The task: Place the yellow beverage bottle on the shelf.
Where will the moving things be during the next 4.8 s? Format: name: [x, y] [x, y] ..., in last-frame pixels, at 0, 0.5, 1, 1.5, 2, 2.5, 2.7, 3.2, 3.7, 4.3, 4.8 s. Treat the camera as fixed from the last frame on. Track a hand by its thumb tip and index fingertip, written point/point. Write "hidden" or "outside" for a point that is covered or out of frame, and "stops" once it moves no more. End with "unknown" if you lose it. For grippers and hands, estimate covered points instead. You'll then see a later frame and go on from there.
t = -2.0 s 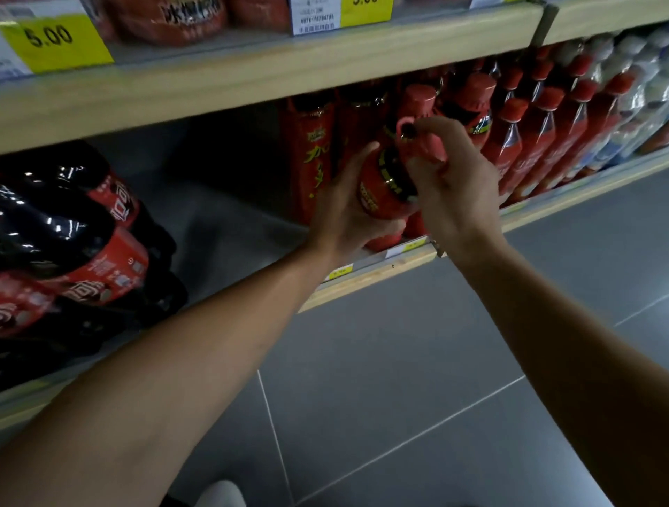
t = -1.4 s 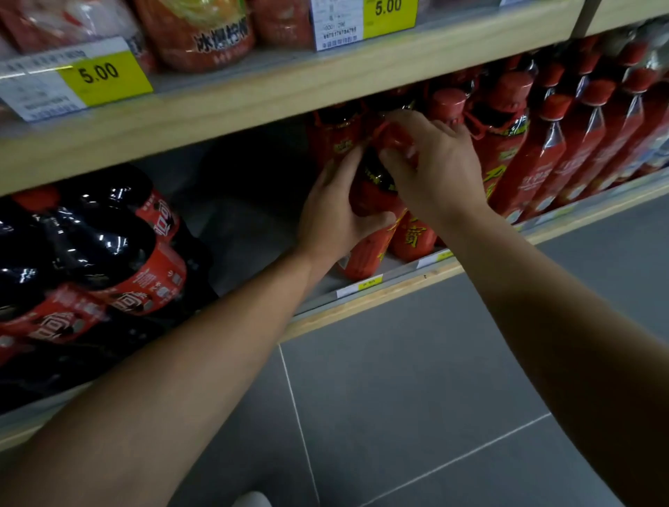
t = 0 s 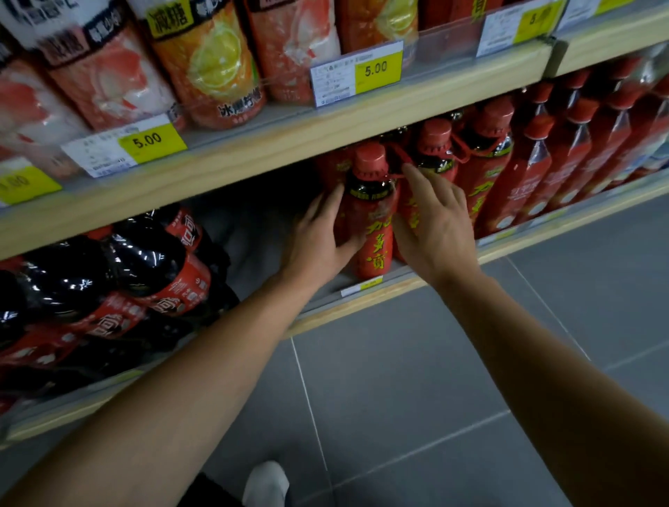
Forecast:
red herbal tea bottle: [369, 217] [386, 197] [386, 197] [386, 197] hidden hidden hidden hidden hidden hidden hidden
left hand: [362, 235]/[338, 185] outside unknown
right hand: [398, 214]/[411, 168] outside unknown

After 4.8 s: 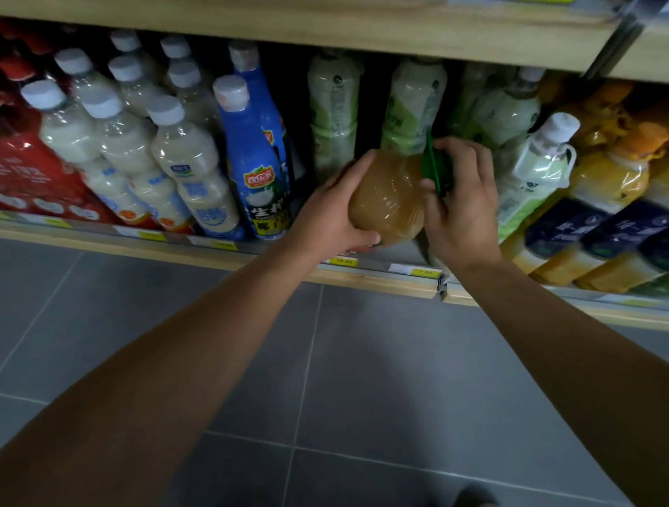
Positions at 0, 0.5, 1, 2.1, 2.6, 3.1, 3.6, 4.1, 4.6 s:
yellow juice bottle with green cap: [385, 199] [397, 205] [402, 216] outside hidden hidden hidden outside outside
left hand: [377, 239]/[368, 149] [392, 249]/[409, 141] [392, 260]/[410, 167] unknown
right hand: [432, 183]/[439, 147] [455, 201]/[466, 164] [465, 226]/[481, 189] unknown

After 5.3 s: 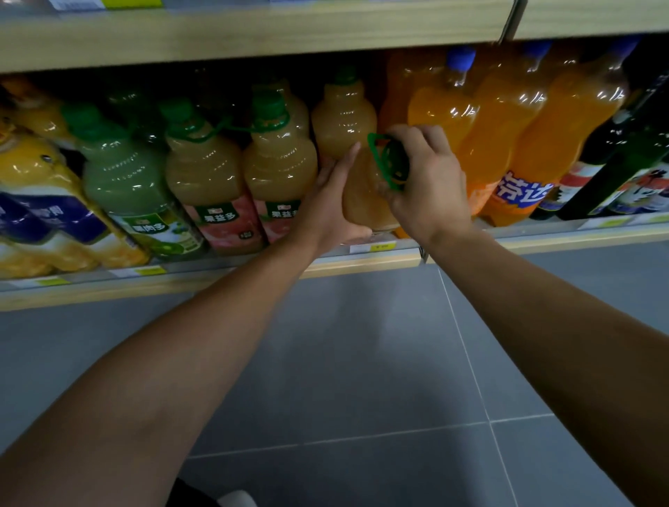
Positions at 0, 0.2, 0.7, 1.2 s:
yellow juice bottle with green cap: [371, 193] [363, 192] [359, 179] [357, 175]
left hand: [374, 232]/[351, 145] [360, 226]/[345, 149] [354, 174]/[337, 135] [349, 180]/[328, 141]
right hand: [387, 185]/[392, 125] [374, 175]/[376, 124] [370, 133]/[367, 81] [371, 131]/[361, 85]

